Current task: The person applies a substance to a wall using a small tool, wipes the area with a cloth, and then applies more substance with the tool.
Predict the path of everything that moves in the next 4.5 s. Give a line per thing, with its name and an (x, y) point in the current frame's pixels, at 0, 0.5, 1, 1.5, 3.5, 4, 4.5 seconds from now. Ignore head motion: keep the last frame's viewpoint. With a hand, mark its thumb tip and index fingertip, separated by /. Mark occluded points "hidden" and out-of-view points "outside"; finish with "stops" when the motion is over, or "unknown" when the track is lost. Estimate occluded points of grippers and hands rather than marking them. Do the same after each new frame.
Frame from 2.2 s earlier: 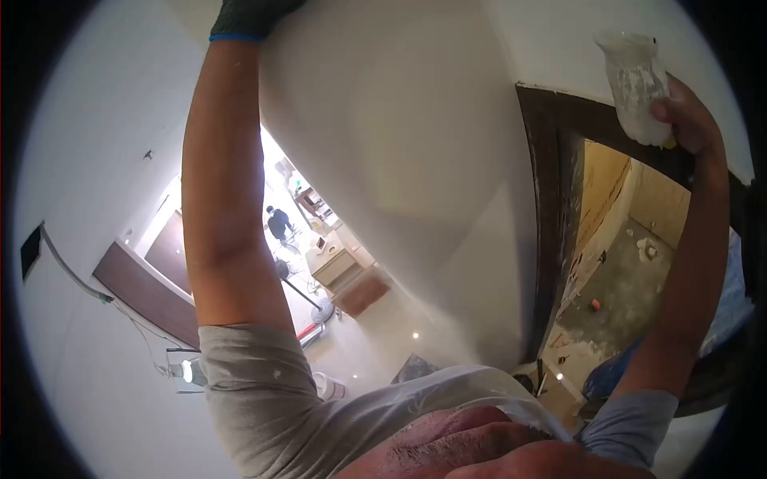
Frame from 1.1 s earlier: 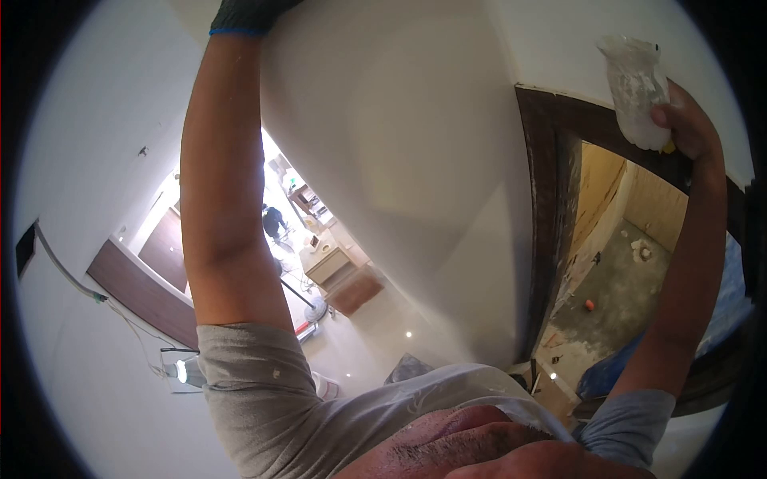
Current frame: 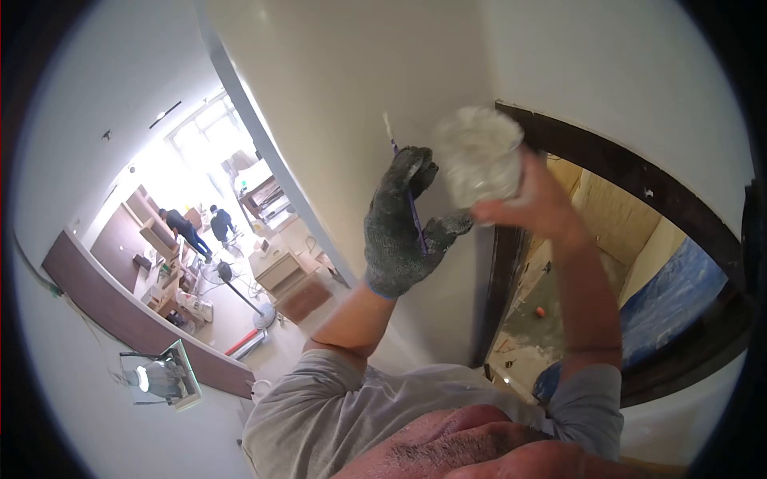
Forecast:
clear plastic cup of paste: (482, 158) (339, 245) (342, 260) (329, 248) hidden hidden (368, 234)
thin purple-handled paintbrush: (404, 180) (333, 185) (334, 195) (310, 178) hidden hidden (409, 180)
small yellow cloth: (544, 195) (394, 246) (362, 218) (355, 205) hidden hidden (416, 236)
left hand: (460, 218)/(417, 155) (363, 279)/(322, 220) (324, 251)/(330, 228) (337, 276)/(321, 208) unknown
right hand: (475, 210)/(478, 144) (386, 267)/(368, 203) (356, 228)/(353, 219) (392, 97)/(411, 59) outside (347, 27)/outside (423, 234)/(411, 220)

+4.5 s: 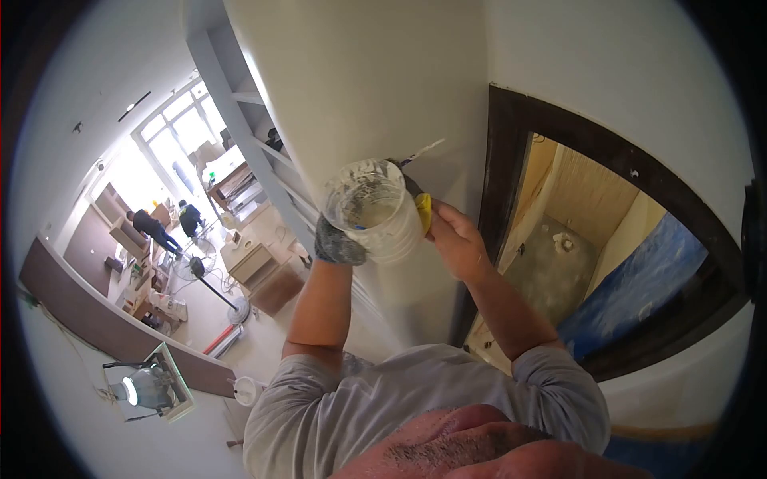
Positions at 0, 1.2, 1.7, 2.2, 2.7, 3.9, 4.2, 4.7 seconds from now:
clear plastic cup of paste: (374, 211) (355, 209) (394, 278) (273, 270) hidden (311, 289) (296, 285) (285, 296)
thin purple-handled paintbrush: (417, 154) (373, 146) (389, 190) (241, 211) hidden (287, 203) (272, 219) (262, 240)
small yellow cloth: (423, 212) (419, 221) (499, 2) (362, 161) (369, 170) (412, 40) outside hidden
left hand: (343, 197)/(359, 173) (335, 234)/(337, 184) (367, 240)/(381, 207) (244, 260)/(250, 228) unknown
right hand: (429, 210)/(414, 196) (425, 207)/(417, 198) outside (372, 168)/(367, 149) (383, 163)/(376, 148) (418, 23)/(429, 21) (436, 2)/outside outside

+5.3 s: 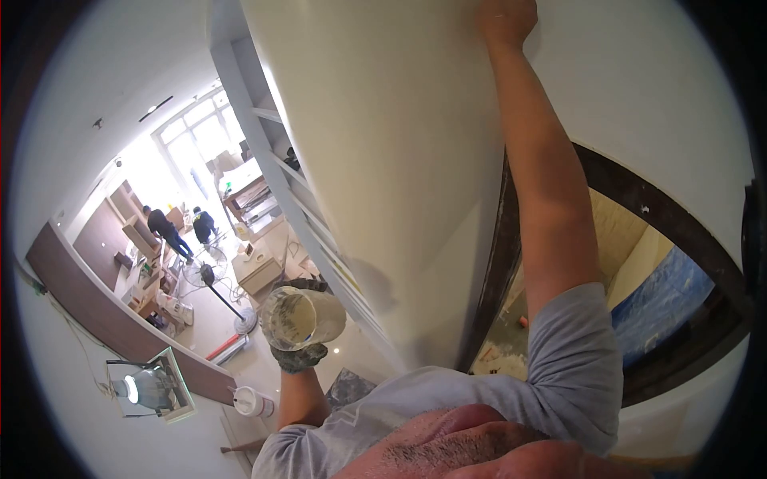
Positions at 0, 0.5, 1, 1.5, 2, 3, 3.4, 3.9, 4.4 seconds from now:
small yellow cloth: hidden hidden hidden hidden hidden hidden hidden (469, 8) (426, 105)
left hand: (310, 338)/(286, 290) (318, 329)/(287, 290) (311, 327)/(287, 297) (317, 332)/(293, 290) (313, 335)/(299, 293) (320, 336)/(294, 291) (323, 339)/(301, 288) (325, 342)/(298, 289) (299, 338)/(294, 287)
right hand: outside outside outside outside outside (474, 13)/outside (441, 11)/outside (468, 14)/outside (430, 105)/(429, 88)

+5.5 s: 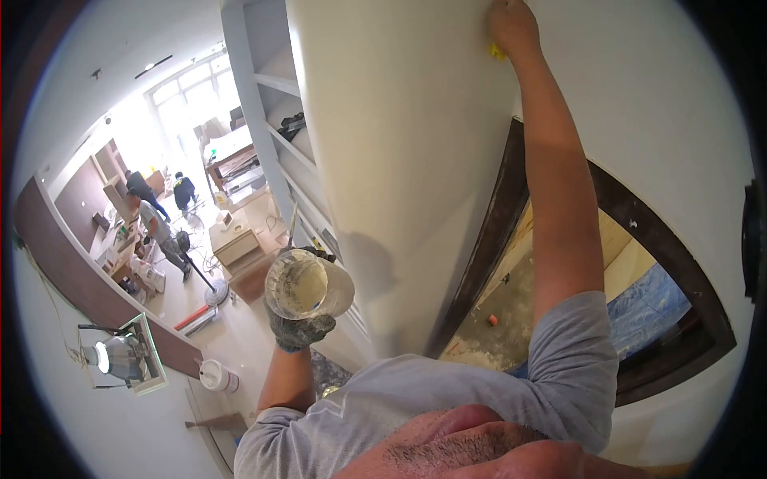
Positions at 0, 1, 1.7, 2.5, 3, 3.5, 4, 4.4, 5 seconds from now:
small yellow cloth: (496, 50) hidden (482, 7) (473, 33) (467, 51) (389, 269) (528, 12) hidden hidden
left hand: (330, 322)/(289, 258) (334, 316)/(292, 258) (337, 310)/(295, 259) (335, 306)/(299, 254) (339, 309)/(299, 253) (335, 324)/(301, 259) unknown
right hand: outside outside outside outside (492, 4)/outside (406, 242)/(402, 221) (525, 4)/(534, 0) outside outside

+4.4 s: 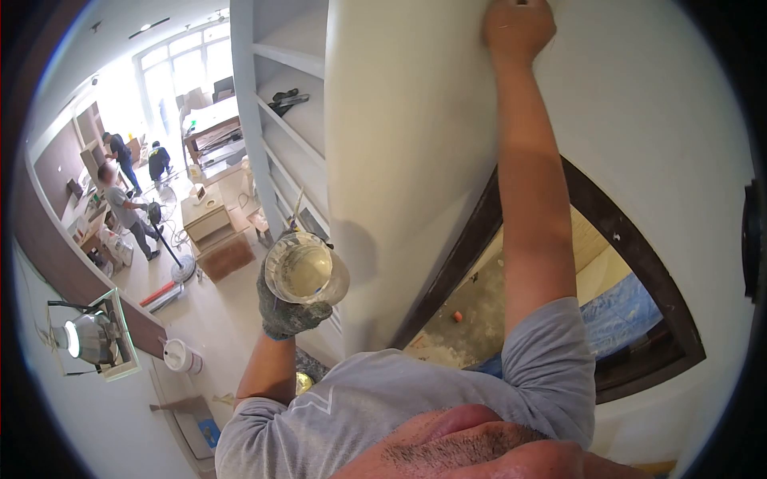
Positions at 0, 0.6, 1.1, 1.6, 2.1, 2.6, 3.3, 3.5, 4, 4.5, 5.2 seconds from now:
clear plastic cup of paste: (306, 269) (300, 268) (310, 262) (309, 261) (306, 261) (309, 263) (313, 261) (309, 259) (308, 257) (305, 257) (322, 255)
thin purple-handled paintbrush: (296, 211) (290, 211) (304, 205) (300, 205) (298, 206) (302, 207) (306, 204) (302, 203) (301, 202) (299, 202) (318, 201)
left hand: (328, 311)/(290, 242) (321, 308)/(286, 242) (332, 302)/(297, 235) (330, 298)/(297, 233) (333, 295)/(294, 238) (335, 298)/(297, 238) (336, 298)/(300, 237) (332, 292)/(298, 234) (331, 290)/(299, 233) (330, 291)/(294, 232) (344, 290)/(312, 231)

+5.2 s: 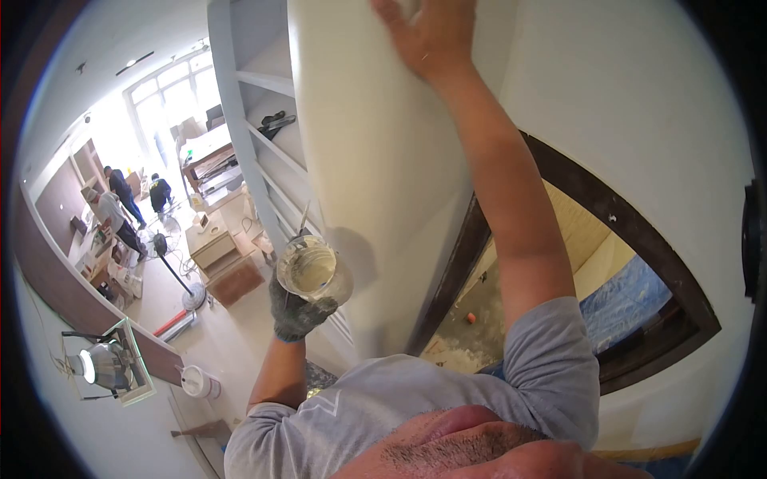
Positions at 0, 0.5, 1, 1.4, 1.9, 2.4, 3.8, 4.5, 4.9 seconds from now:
clear plastic cup of paste: (314, 269) (315, 268) (323, 268) (315, 270) (318, 267) (304, 284) (386, 279) (391, 289) (389, 291)
thin purple-handled paintbrush: (304, 218) (306, 216) (315, 216) (305, 219) (309, 217) (287, 238) (306, 223) (365, 287) hidden
small yellow cloth: hidden hidden (417, 18) (491, 4) (456, 79) (402, 195) hidden (418, 272) (415, 276)
left hand: (337, 301)/(303, 247) (340, 299)/(304, 246) (344, 294)/(312, 246) (343, 297)/(302, 247) (344, 296)/(307, 243) (323, 316)/(289, 263) (313, 279)/(307, 245) (369, 292)/(377, 276) (373, 305)/(382, 291)
right hand: (374, 0)/outside (363, 9)/outside (383, 22)/outside outside outside (400, 169)/(391, 160) (375, 310)/(387, 258) (378, 310)/(392, 265) (383, 308)/(388, 266)

